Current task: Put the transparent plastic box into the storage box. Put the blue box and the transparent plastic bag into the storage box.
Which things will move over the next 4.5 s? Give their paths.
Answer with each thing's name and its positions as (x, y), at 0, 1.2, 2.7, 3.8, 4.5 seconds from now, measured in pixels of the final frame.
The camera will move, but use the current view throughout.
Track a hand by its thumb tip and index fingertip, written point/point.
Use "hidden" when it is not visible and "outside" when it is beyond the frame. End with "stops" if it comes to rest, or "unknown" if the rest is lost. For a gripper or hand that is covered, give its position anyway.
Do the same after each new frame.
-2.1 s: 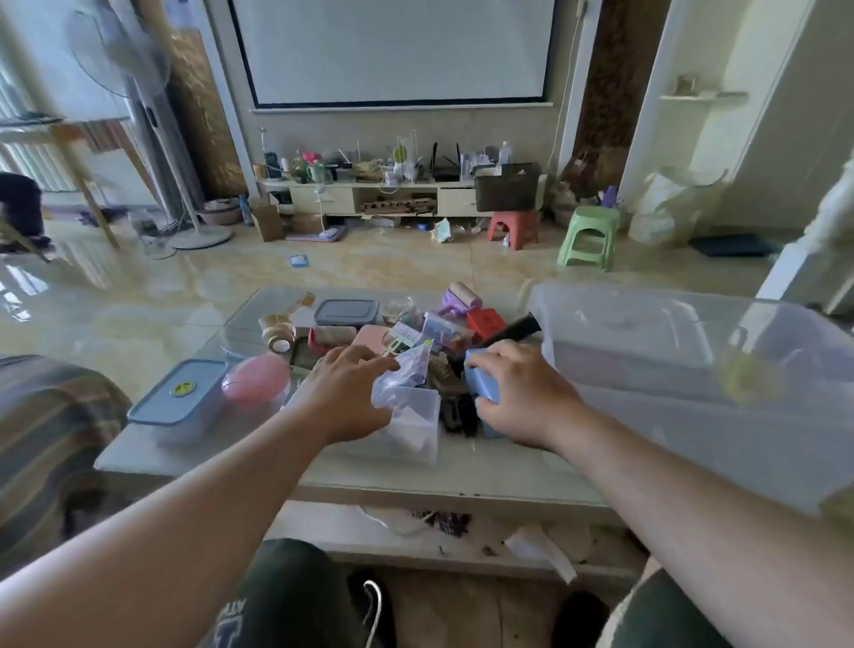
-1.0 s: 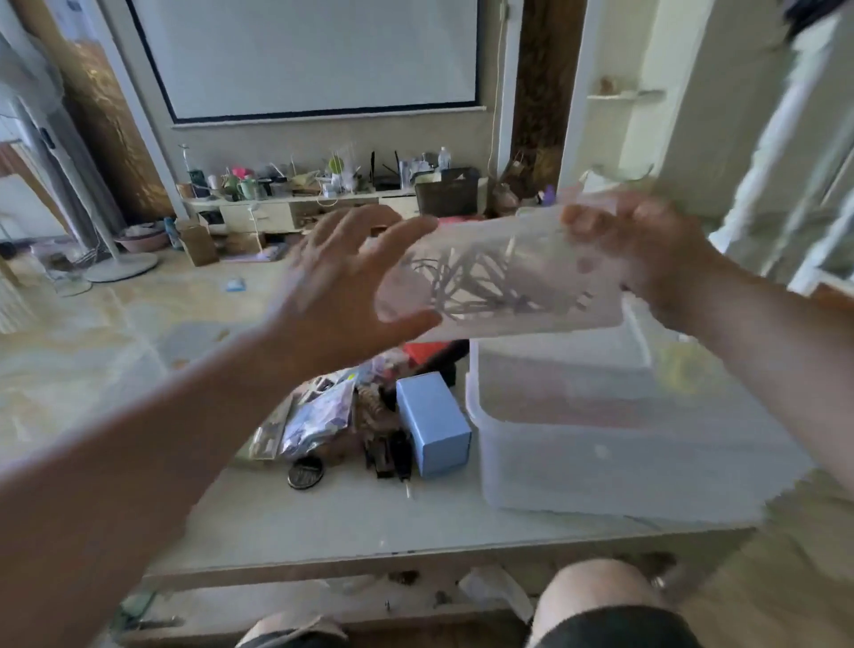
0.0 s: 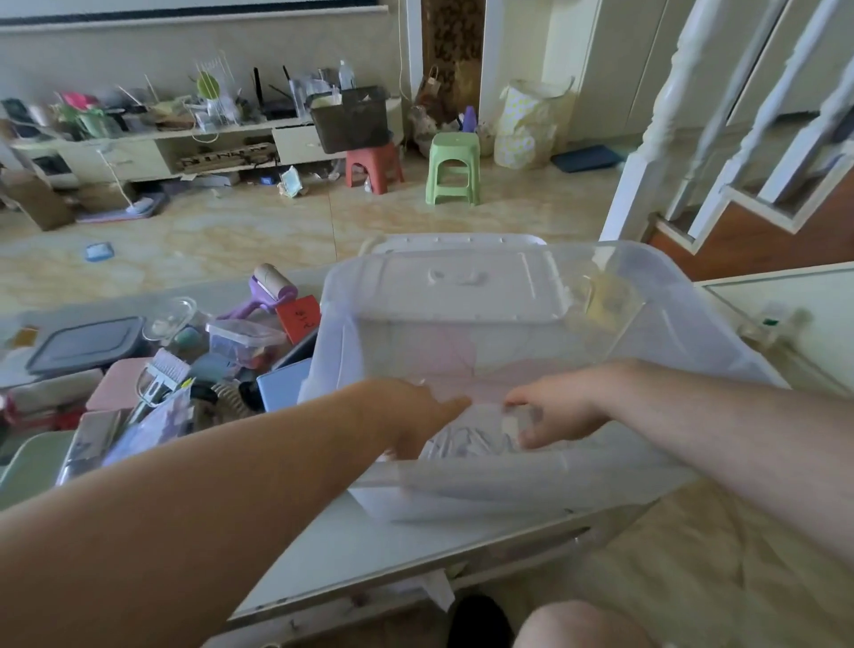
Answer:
blue box: (284, 387) (287, 411) (519, 310) (431, 382) (431, 382)
clear plastic bag of pastel items: (151, 428) (172, 427) (382, 300) (564, 326) (590, 410)
left hand: (402, 472)/(469, 388) (160, 489)/(149, 404) (334, 209)/(355, 244) (518, 354)/(530, 274) (449, 439)/(501, 409)
right hand: (513, 442)/(503, 403) (256, 452)/(291, 362) (543, 355)/(505, 244) (560, 337)/(558, 308) (598, 429)/(596, 433)

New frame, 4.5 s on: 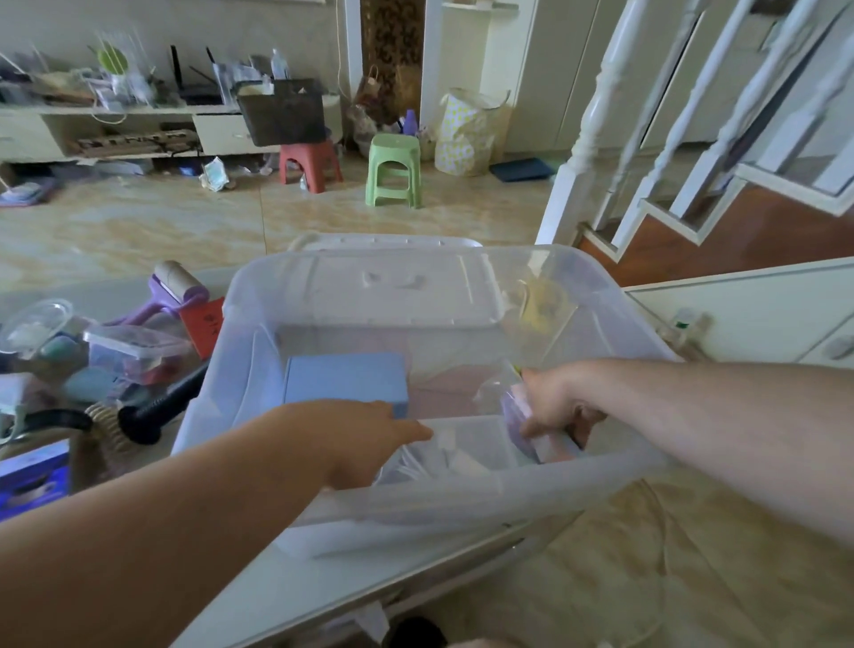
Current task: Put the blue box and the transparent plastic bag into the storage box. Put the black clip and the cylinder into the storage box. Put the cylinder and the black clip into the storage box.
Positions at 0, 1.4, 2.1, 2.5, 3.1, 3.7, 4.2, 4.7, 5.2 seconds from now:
jar with dark-rimmed lid: hidden (2, 518) (14, 488) outside (459, 317) (442, 376) (444, 383) (433, 381) (433, 381)
dark hair claw clips: (154, 533) (154, 533) (126, 509) outside (513, 371) (564, 445) (537, 366) (551, 421) (551, 421)
left hand: (378, 459)/(436, 422) (12, 500)/outside (28, 522)/outside outside (465, 352)/(475, 249) (467, 395)/(440, 354) (468, 407)/(470, 358) (440, 379)/(450, 319) outside
right hand: (535, 437)/(533, 441) outside/(46, 488) (128, 513)/(136, 494) outside (522, 382)/(543, 375) (584, 444)/(576, 425) (525, 392)/(523, 370) (510, 363)/(506, 368) outside

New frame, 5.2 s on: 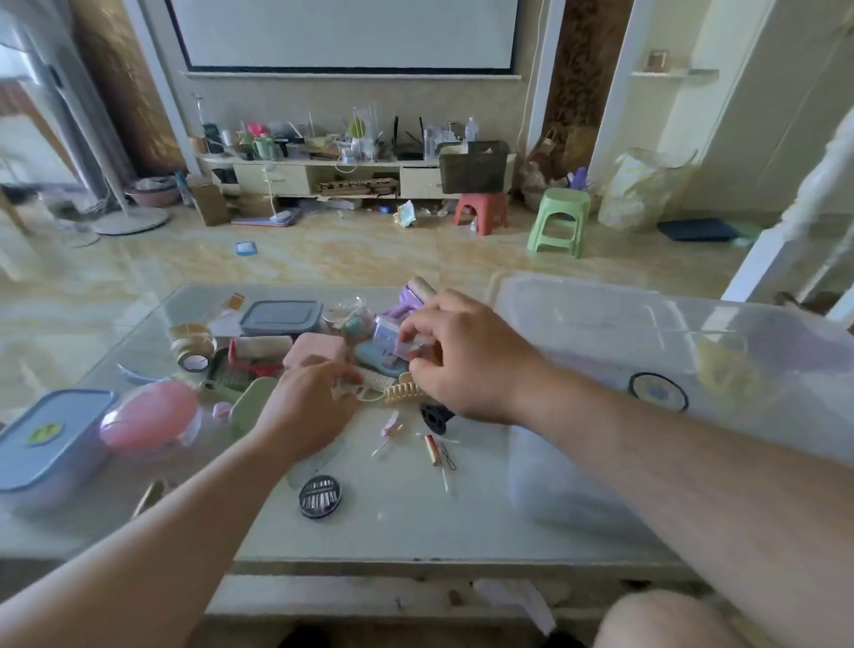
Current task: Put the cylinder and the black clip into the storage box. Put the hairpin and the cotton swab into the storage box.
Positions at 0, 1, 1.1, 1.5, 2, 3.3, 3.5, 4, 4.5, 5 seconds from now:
long black cylinder: (438, 415) (405, 351) (467, 299) (741, 356) (733, 416) hidden hidden hidden hidden hidden
round black needle case: (320, 496) (345, 431) (372, 382) (624, 346) (575, 400) (559, 400) stops
small orange battery: (432, 449) (432, 449) (432, 449) (432, 449) (432, 449) (432, 449) (432, 449) (423, 527) (415, 593) outside
thin black hairpin: (448, 456) (448, 456) (448, 456) (448, 456) (448, 456) (448, 456) (448, 456) (448, 456) (428, 476) (407, 459)
left hand: (354, 398)/(363, 383) (354, 459)/(355, 418) (387, 411)/(392, 360) (629, 373)/(631, 317) (563, 417)/(567, 390) (353, 478)/(366, 434) (373, 533)/(390, 473) (446, 466)/(450, 444) (427, 477)/(424, 473) (394, 452)/(397, 457)
right hand: (418, 359)/(400, 343) (375, 388)/(349, 343) (422, 357)/(404, 295) (721, 389)/(728, 362) (673, 391)/(682, 376) (442, 478)/(425, 441) (424, 553)/(417, 525) outside outside outside

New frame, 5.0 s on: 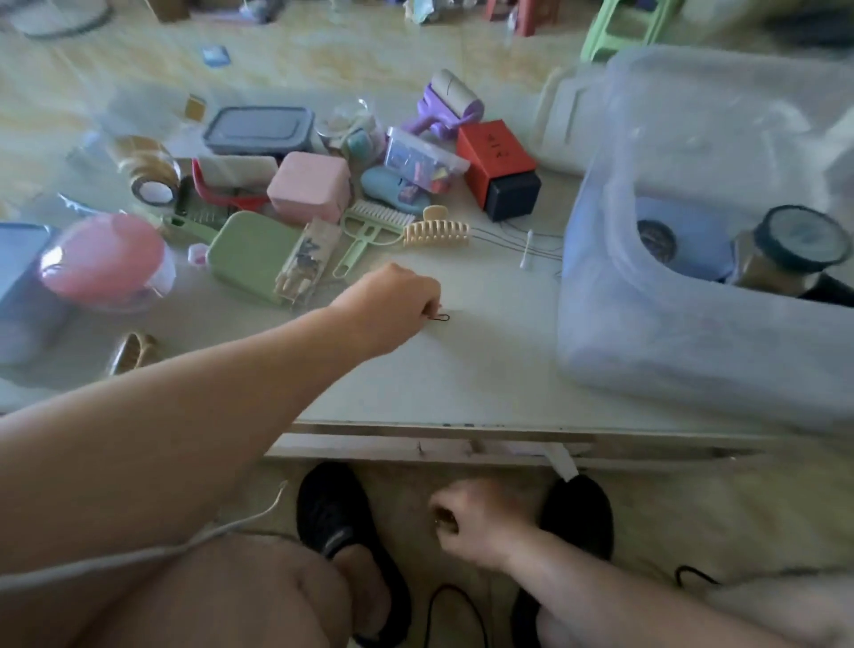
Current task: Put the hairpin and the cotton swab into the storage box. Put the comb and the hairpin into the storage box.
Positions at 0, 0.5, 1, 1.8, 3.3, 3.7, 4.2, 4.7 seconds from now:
small orange battery: (444, 517) outside outside outside hidden hidden hidden hidden
thin black hairpin: (438, 315) (603, 280) outside hidden hidden hidden hidden hidden
cream hair claw clip: (436, 230) hidden hidden hidden (411, 248) (381, 231) outside outside
small clear case of clips: (307, 262) hidden hidden hidden (323, 258) (317, 270) outside outside
left hand: (421, 306)/(424, 312) (485, 213)/(490, 210) (839, 227)/outside outside (343, 306)/(345, 281) (310, 294)/(326, 285) (769, 47)/outside outside
right hand: (439, 520)/(432, 513) outside outside outside (437, 263)/(427, 250) (390, 255)/(396, 220) (841, 119)/outside outside

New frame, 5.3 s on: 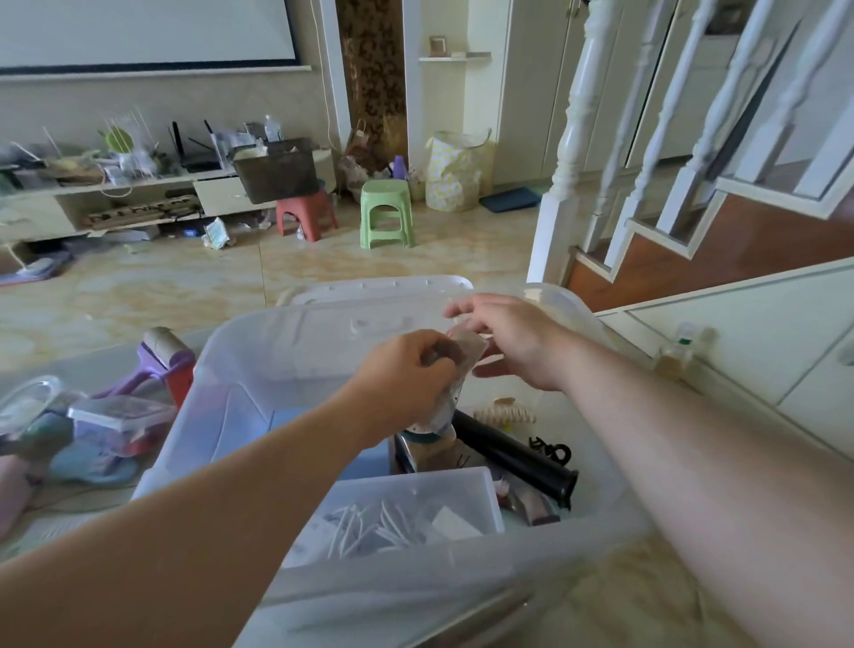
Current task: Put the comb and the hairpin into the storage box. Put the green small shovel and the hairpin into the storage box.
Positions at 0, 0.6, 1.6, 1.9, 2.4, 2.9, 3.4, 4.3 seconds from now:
small clear case of clips: (456, 361) (488, 392) (495, 420) (495, 420) hidden hidden hidden hidden
small green comb brush: (61, 546) (61, 546) (61, 546) (61, 546) (61, 546) (66, 543) (65, 566) (81, 577)
white cotton swabs: outside outside outside outside outside outside outside (198, 482)
left hand: (445, 363)/(465, 356) (406, 380)/(407, 400) (427, 414)/(425, 378) (354, 479)/(384, 386) outside (27, 626)/(0, 609) outside outside/(10, 576)
right hand: (466, 325)/(442, 319) (512, 376)/(494, 365) (526, 377)/(503, 376) (505, 386)/(497, 382) outside outside outside (203, 499)/(249, 472)

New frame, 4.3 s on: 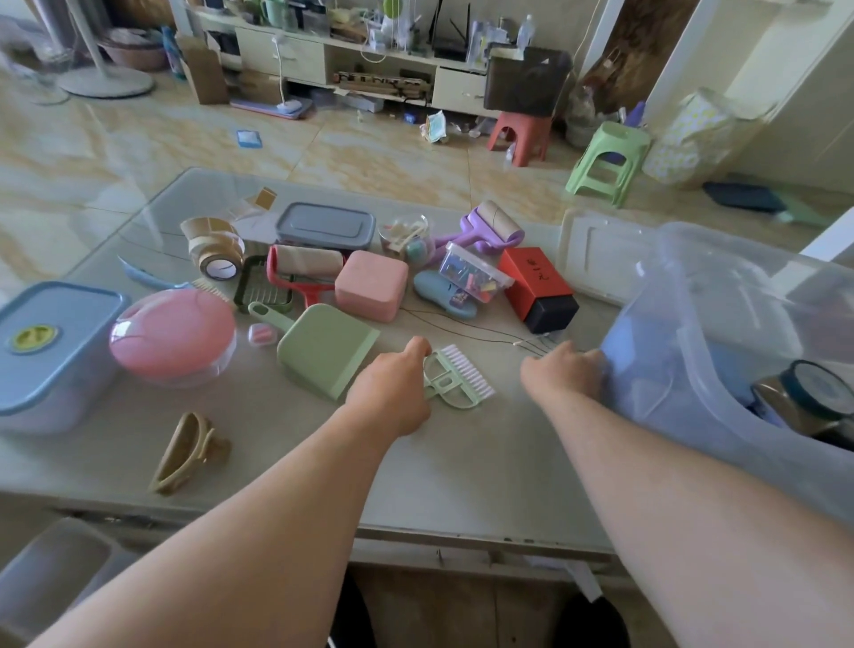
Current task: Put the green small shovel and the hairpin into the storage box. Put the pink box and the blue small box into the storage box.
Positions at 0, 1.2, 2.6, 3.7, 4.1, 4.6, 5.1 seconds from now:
small green comb brush: (454, 377) (449, 378) outside outside stops
white cotton swabs: (531, 347) (510, 348) outside hidden hidden hidden hidden
small green shovel: (326, 349) (326, 349) (326, 349) (326, 349) (326, 349) (308, 347) (340, 359)
tan hair claw clip: (188, 452) (188, 452) hidden hidden hidden (178, 434) (250, 413)
left hand: (410, 398)/(425, 352) (404, 395)/(418, 353) (785, 311)/(811, 225) (767, 332)/(788, 313) (312, 392)/(304, 343) (214, 450)/(234, 411) (271, 420)/(269, 386)
right hand: (543, 363)/(570, 359) (523, 355)/(512, 342) outside outside (549, 339)/(510, 296) (310, 398)/(312, 316) (340, 412)/(327, 301)

